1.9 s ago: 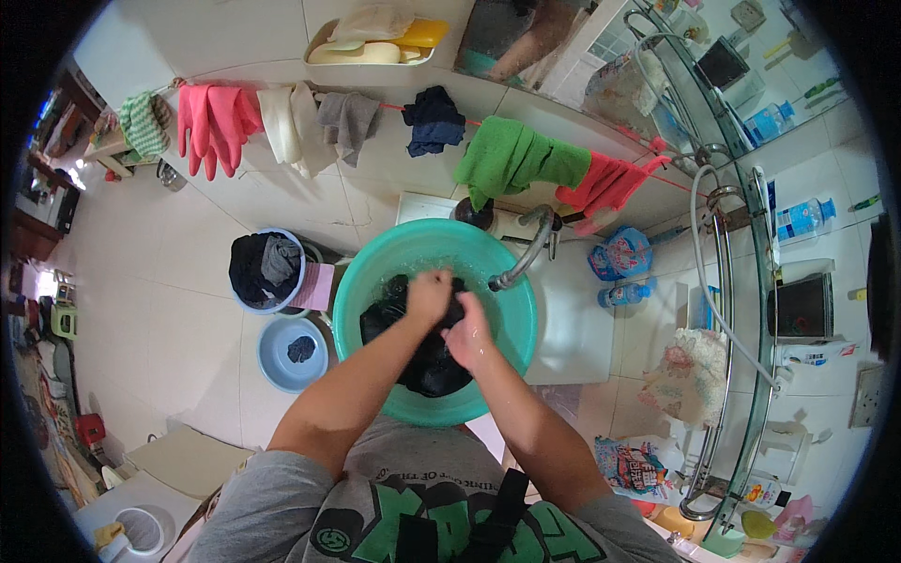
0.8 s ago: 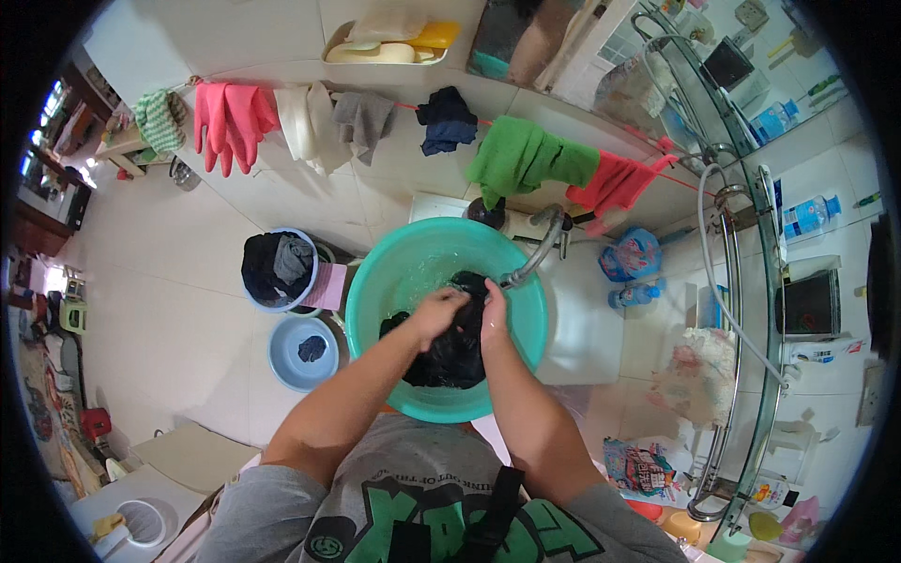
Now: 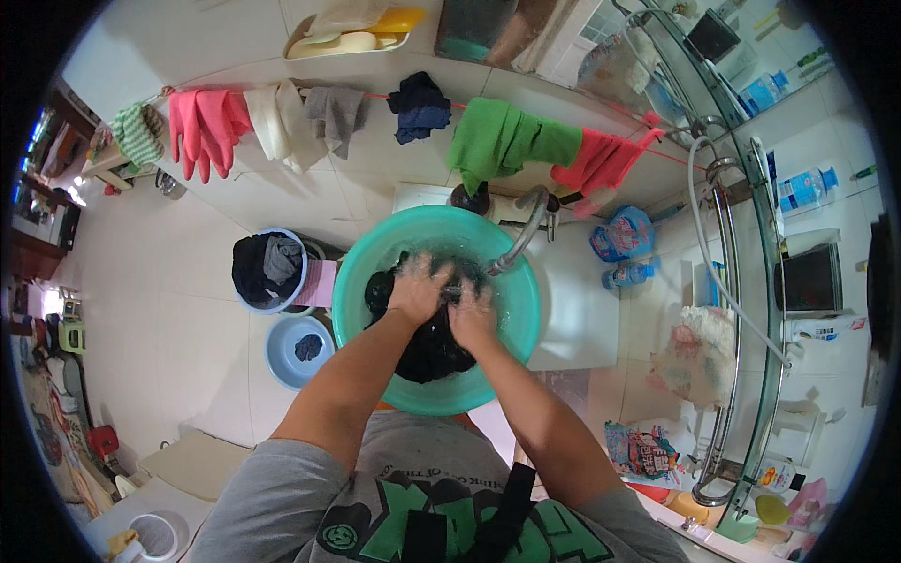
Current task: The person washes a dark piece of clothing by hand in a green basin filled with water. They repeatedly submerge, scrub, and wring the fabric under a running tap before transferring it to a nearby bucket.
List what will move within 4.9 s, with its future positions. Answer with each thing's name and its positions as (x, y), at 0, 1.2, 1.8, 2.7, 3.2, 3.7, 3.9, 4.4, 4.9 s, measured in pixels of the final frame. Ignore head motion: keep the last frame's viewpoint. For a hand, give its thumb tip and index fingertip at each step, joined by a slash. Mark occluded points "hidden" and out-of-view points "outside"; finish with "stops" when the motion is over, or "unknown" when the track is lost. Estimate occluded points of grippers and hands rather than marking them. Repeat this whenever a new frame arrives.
wet black garment: (428, 331) (436, 318) (441, 322) (456, 308) (449, 302) (436, 311) (444, 318) (441, 304) (459, 311)
left hand: (440, 290)/(448, 264) (450, 282)/(441, 262) (434, 281)/(428, 260) (458, 294)/(452, 271) (449, 309)/(434, 266) (431, 270)/(462, 283) (429, 284)/(449, 299) (411, 353)/(393, 346) (464, 286)/(452, 266)
right hand: (449, 306)/(470, 283) (454, 299)/(468, 280) (462, 295)/(457, 301) (480, 273)/(463, 263) (449, 281)/(462, 256) (482, 303)/(487, 291) (499, 296)/(463, 296) (471, 312)/(509, 280) (480, 264)/(450, 268)

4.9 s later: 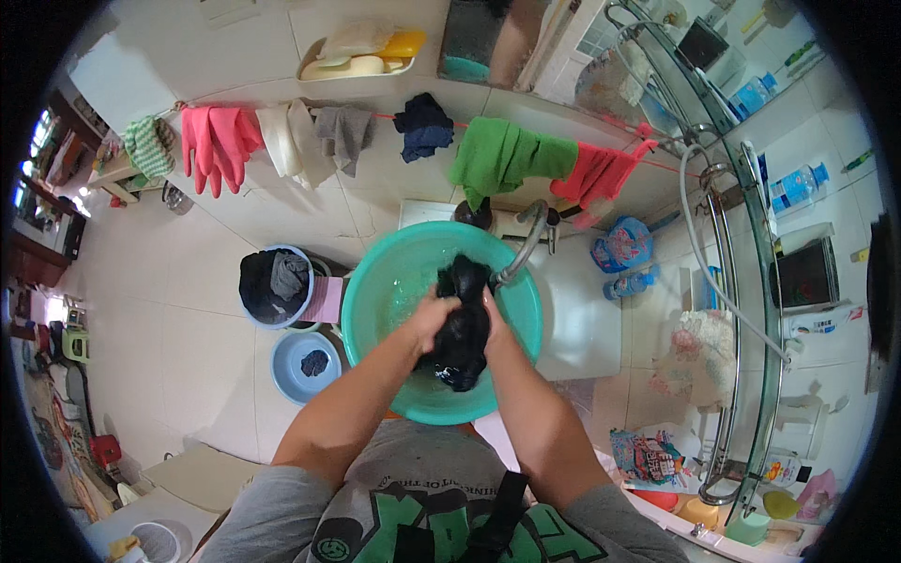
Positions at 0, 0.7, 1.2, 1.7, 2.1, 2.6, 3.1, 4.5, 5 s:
wet black garment: (460, 324) (440, 328) (453, 324) (444, 329) (448, 326) (444, 330) stops
left hand: (465, 299)/(452, 280) (446, 334)/(453, 291) (474, 306)/(467, 284) (468, 336)/(479, 296) (476, 292)/(475, 286) (415, 289)/(416, 267) (468, 284)/(459, 277) (432, 282)/(421, 275) (442, 280)/(436, 260)
right hand: (479, 277)/(450, 282) (459, 331)/(471, 295) (472, 270)/(452, 272) (490, 332)/(509, 301) (483, 286)/(459, 282) (488, 340)/(501, 330) (485, 269)/(458, 268) (473, 317)/(481, 305) (463, 274)/(467, 277)

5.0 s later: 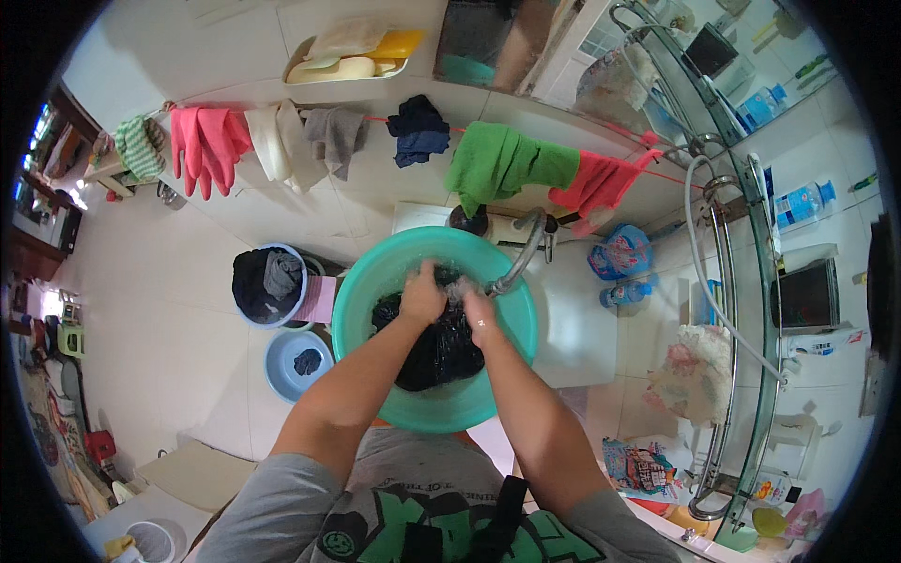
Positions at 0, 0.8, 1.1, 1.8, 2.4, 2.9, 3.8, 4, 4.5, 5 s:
wet black garment: (438, 338) (431, 341) (445, 334) (437, 341) (436, 342) (433, 341) (455, 328) (436, 339) (439, 329) (429, 346)
left hand: (440, 285)/(434, 264) (450, 333)/(471, 305) (456, 293)/(452, 298) (448, 325)/(454, 288) (442, 290)/(430, 284) (435, 331)/(437, 295) (439, 287)/(439, 286) (423, 291)/(408, 253) (445, 295)/(434, 274) (412, 294)/(407, 277)
right hand: (461, 279)/(466, 281) (458, 348)/(489, 320) (481, 288)/(468, 291) (474, 339)/(484, 308) (450, 299)/(431, 307) (445, 331)/(457, 299) (510, 318)/(514, 298) (487, 338)/(488, 318) (462, 285)/(459, 281) (462, 326)/(466, 313)

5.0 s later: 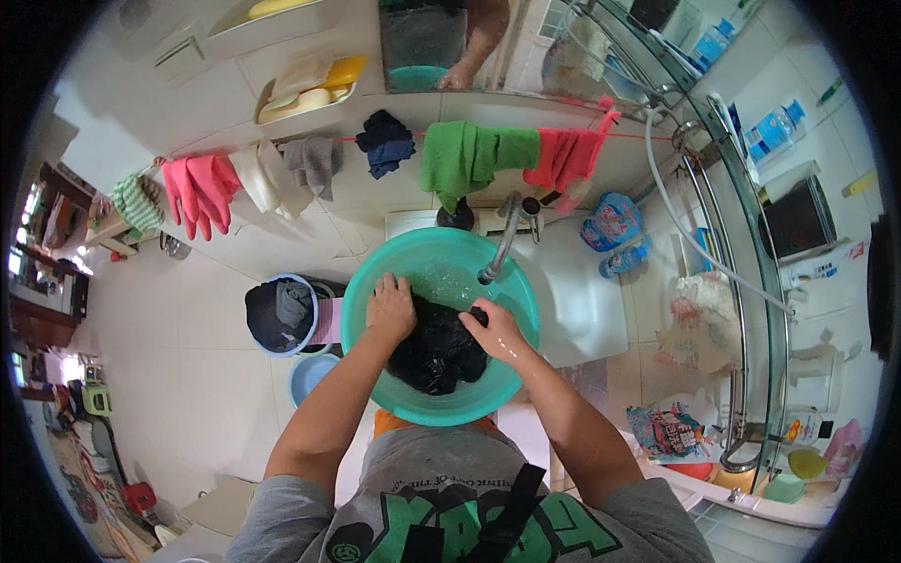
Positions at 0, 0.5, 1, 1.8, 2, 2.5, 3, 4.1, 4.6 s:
wet black garment: (436, 345) (435, 331) (442, 338) (447, 315) (464, 330) (448, 334) (439, 332) (445, 303) (434, 328)
left hand: (412, 298)/(404, 283) (441, 310)/(435, 276) (423, 316)/(418, 288) (444, 306)/(434, 273) (467, 332)/(464, 288) (425, 326)/(440, 290) (438, 303)/(438, 277) (454, 316)/(456, 316) (436, 314)/(444, 328)
right hand: (464, 320)/(467, 307) (448, 305)/(458, 282) (455, 301)/(449, 307) (471, 270)/(448, 280) (468, 269)/(450, 273) (476, 345)/(481, 311) (441, 339)/(448, 295) (455, 238)/(455, 228) (453, 308)/(476, 290)

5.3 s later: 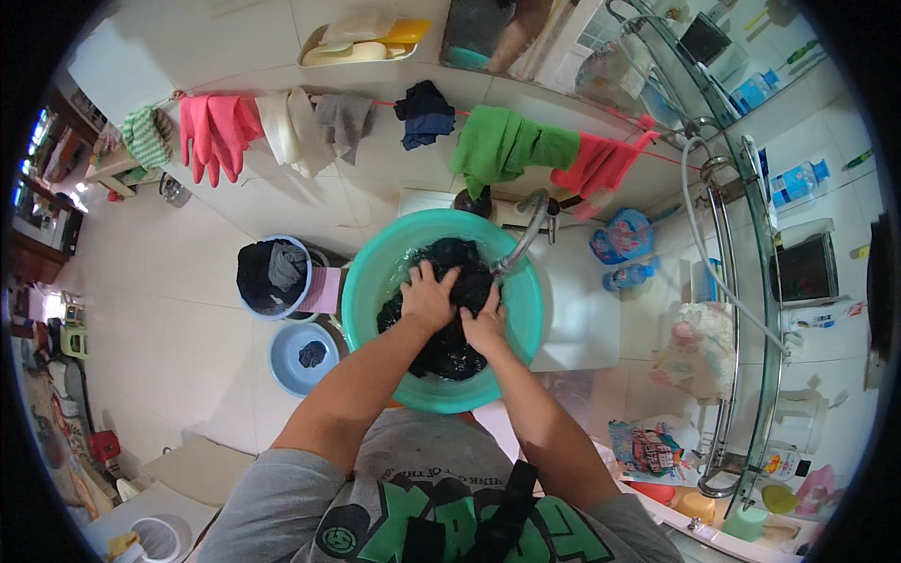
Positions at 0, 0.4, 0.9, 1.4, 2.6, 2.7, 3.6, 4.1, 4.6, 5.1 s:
left hand: (450, 303)/(448, 266) (472, 299)/(476, 279) (435, 282)/(443, 248) (452, 259)/(444, 266) (473, 281)/(460, 271) (464, 275)/(444, 271) (456, 271)/(448, 261) (426, 292)/(419, 253) (447, 283)/(437, 248) (439, 296)/(436, 263)
right hand: (464, 308)/(497, 284) (469, 280)/(448, 279) (482, 327)/(503, 309) (474, 274)/(451, 274) (469, 271)/(446, 274) (463, 280)/(442, 287) (480, 282)/(464, 279) (478, 327)/(485, 301) (462, 283)/(465, 276) (470, 297)/(462, 302)

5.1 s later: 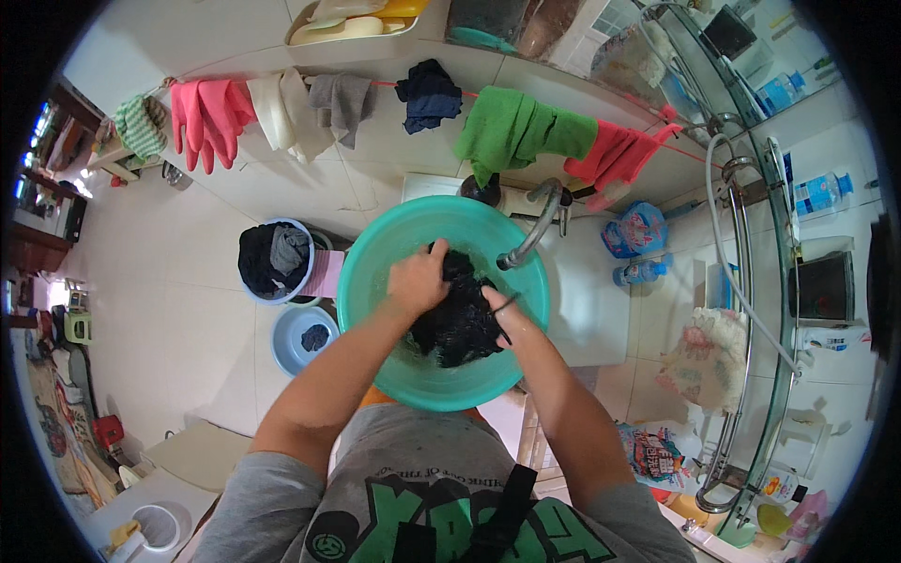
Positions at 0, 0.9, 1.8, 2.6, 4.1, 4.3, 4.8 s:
wet black garment: (456, 310) (455, 278) (448, 299) (445, 296) (438, 304) (446, 284) (450, 299)
left hand: (443, 286)/(440, 251) (459, 275)/(459, 258) (422, 336)/(461, 282) (431, 273)/(427, 237) (429, 326)/(455, 275) (442, 274)/(438, 236) (434, 275)/(436, 253)
right hand: (476, 287)/(467, 292) (476, 249)/(456, 246) (473, 339)/(477, 283) (472, 292)/(467, 290) (456, 327)/(465, 279) (469, 258)/(472, 253) (471, 281)/(457, 293)

